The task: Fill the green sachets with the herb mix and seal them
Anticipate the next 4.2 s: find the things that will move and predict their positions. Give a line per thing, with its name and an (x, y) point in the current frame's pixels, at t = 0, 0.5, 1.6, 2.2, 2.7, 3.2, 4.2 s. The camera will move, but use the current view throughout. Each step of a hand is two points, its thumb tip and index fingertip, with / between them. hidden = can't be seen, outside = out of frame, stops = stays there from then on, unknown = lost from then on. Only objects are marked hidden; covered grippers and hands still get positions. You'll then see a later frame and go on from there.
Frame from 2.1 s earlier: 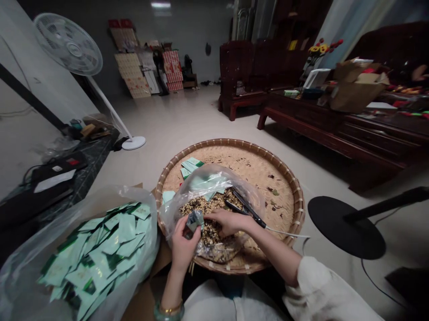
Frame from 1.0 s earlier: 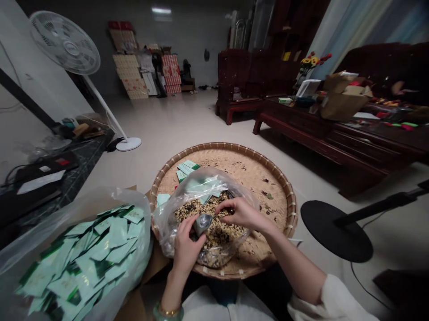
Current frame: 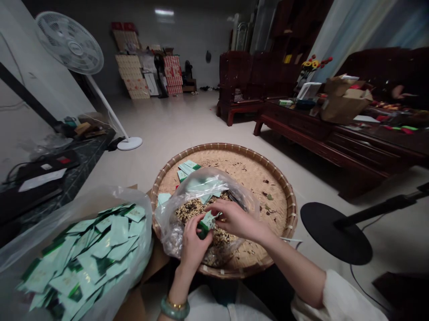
green sachet: (206, 224) (209, 225) (191, 226) (192, 227) (197, 226) (201, 223) (216, 224)
left hand: (208, 230)/(206, 216) (207, 230)/(206, 214) (198, 227)/(188, 213) (199, 227)/(191, 213) (202, 226)/(195, 211) (205, 229)/(197, 211) (215, 224)/(215, 223)
right hand: (219, 220)/(205, 213) (217, 216)/(214, 214) (210, 220)/(205, 216) (213, 220)/(209, 219) (207, 216)/(200, 215) (209, 227)/(209, 229) (216, 221)/(219, 226)

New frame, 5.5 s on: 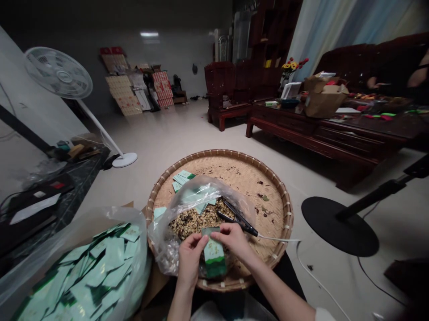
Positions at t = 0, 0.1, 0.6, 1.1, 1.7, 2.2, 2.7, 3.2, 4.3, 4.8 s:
green sachet: (214, 252) (215, 252) (216, 255) (210, 244) (215, 250) (212, 250) (213, 252) (213, 255) (216, 263) hidden
black handheld heat sealer: (239, 219) (239, 219) (239, 219) (233, 218) (227, 228) (232, 223) (228, 226) (228, 230) (240, 219) (240, 219)
left hand: (209, 236)/(206, 238) (209, 236)/(205, 239) (222, 245)/(221, 239) (217, 241)/(214, 237) (225, 250)/(220, 243) (210, 236)/(213, 249) (211, 236)/(214, 251) (212, 236)/(214, 252) (219, 245)/(215, 263) (163, 234)/(170, 218)
right hand: (210, 235)/(217, 241) (211, 233)/(218, 239) (212, 231)/(212, 236) (237, 222)/(231, 206) (227, 237)/(220, 228) (232, 233)/(227, 221) (229, 235)/(223, 226) (228, 236)/(223, 232) (209, 232)/(219, 241) (219, 210)/(216, 206)

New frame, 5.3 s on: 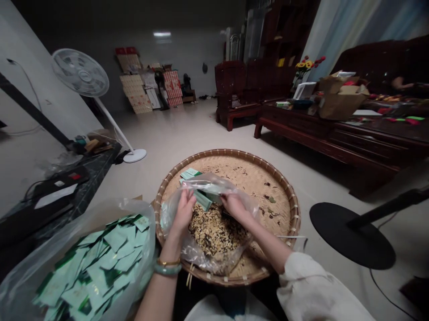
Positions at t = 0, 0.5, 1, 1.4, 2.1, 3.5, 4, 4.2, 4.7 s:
green sachet: hidden hidden hidden (201, 203) (213, 230) (220, 239) (224, 240) (223, 240) (207, 238)
small stack of empty green sachets: (204, 199) (213, 214) (199, 208) (199, 207) stops
left hand: (195, 194)/(188, 181) (205, 217)/(198, 204) (198, 222)/(187, 211) (198, 220)/(189, 212) (211, 231)/(209, 224) (212, 236)/(217, 232) (219, 250)/(220, 226) (214, 249)/(224, 229) (205, 243)/(203, 225)
right hand: (219, 195)/(217, 191) (228, 214)/(223, 206) (211, 203)/(210, 197) (205, 209)/(204, 209) (226, 223)/(222, 211) (228, 240)/(220, 244) (225, 235)/(221, 249) (222, 239)/(217, 249) (202, 220)/(198, 217)

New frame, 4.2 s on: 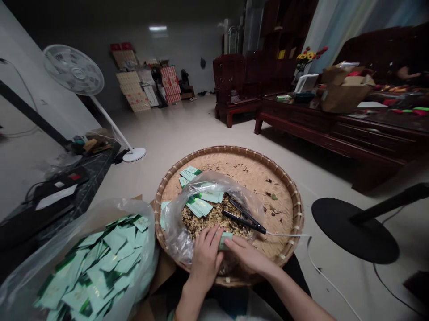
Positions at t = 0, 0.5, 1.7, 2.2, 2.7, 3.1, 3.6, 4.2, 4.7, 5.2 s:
green sachet: (224, 241) (207, 239) (197, 247) (188, 248) (184, 247) (186, 245) (190, 244) (186, 246) stops
left hand: (215, 249)/(224, 229) (205, 244)/(203, 225) (199, 248)/(196, 232) (192, 247)/(188, 234) (190, 247)/(183, 233) (193, 245)/(185, 232) (196, 245)/(188, 231) (192, 246)/(184, 231) unknown
right hand: (222, 240)/(217, 250) (202, 220)/(198, 217) (216, 230)/(211, 218) (215, 229)/(208, 220) (219, 227)/(212, 225) (205, 224)/(196, 219) (201, 237)/(192, 225) (209, 232)/(199, 222) (215, 232)/(204, 214) (207, 218)/(205, 219)

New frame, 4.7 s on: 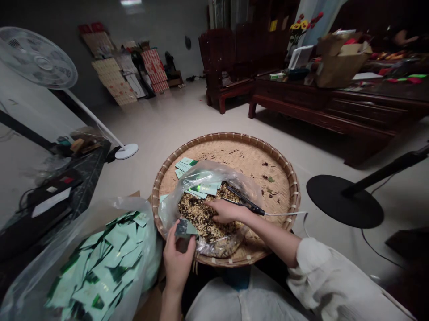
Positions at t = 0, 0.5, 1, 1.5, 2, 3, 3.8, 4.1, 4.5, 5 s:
green sachet: (186, 235) (185, 234) (186, 234) (188, 234) (195, 228) (209, 218) stops
right hand: (214, 220)/(202, 204) (205, 208)/(203, 209) (212, 212)/(206, 210) (209, 217)/(206, 209) (210, 230)/(199, 215) (225, 211)/(214, 209) (225, 210)/(211, 208) (220, 214)/(205, 208) (218, 209)/(205, 211) (212, 210)/(208, 213)

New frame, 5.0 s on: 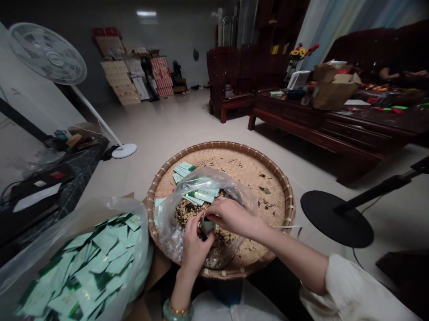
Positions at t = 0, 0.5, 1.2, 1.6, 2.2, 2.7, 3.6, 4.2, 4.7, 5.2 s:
green sachet: (206, 226) (206, 227) (205, 228) (203, 232) (186, 228) (190, 227) (196, 224) (198, 228) (208, 226) (216, 227)
left hand: (209, 230)/(205, 212) (208, 230)/(205, 212) (206, 230)/(203, 213) (205, 232)/(202, 214) (191, 228)/(182, 212) (194, 228)/(187, 212) (200, 227)/(193, 209) (202, 229)/(196, 211) (205, 236)/(199, 215) (211, 242)/(209, 227)
right hand: (210, 217)/(206, 220) (210, 215)/(204, 215) (209, 209)/(200, 207) (204, 221)/(198, 222) (217, 214)/(210, 217) (212, 219)/(206, 220) (206, 217)/(198, 212) (214, 228)/(207, 226) (218, 219)/(218, 224) unknown

